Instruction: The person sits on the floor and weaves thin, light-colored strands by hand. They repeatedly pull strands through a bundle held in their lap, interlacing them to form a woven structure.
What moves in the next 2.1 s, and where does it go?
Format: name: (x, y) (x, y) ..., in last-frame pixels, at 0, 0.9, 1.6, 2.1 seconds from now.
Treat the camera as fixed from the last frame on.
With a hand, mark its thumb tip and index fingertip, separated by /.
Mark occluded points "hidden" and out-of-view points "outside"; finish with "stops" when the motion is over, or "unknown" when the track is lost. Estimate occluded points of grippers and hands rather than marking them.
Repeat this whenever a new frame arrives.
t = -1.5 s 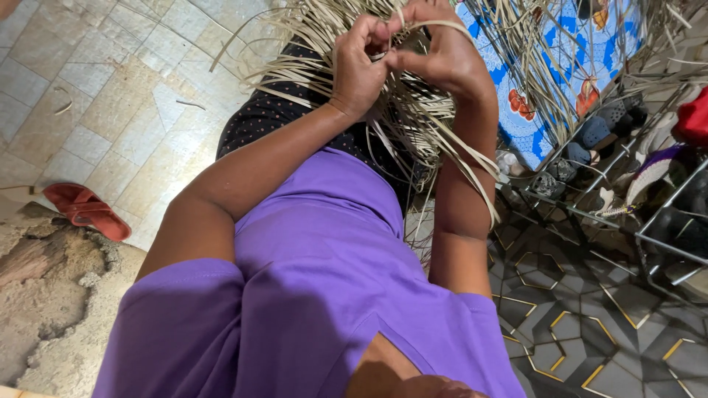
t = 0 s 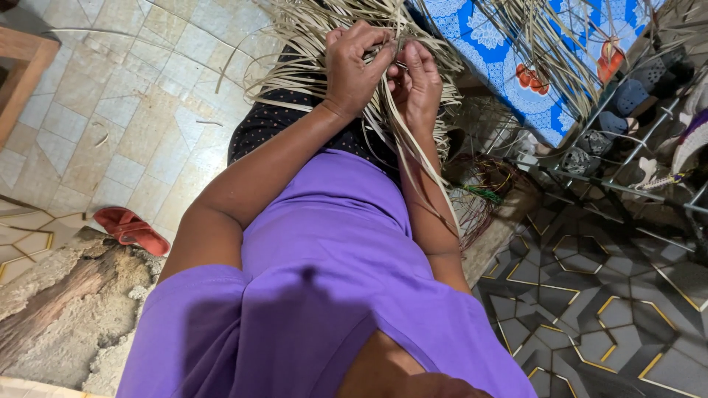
small bunch of long pale strands: (412, 144) (429, 199) (423, 146) (423, 158)
left hand: (394, 42)/(396, 39) (404, 56)/(398, 54) (381, 40)/(386, 56) (365, 61)/(360, 61)
right hand: (410, 48)/(409, 42) (348, 72)/(351, 68) (383, 54)/(400, 89) (378, 69)/(380, 78)

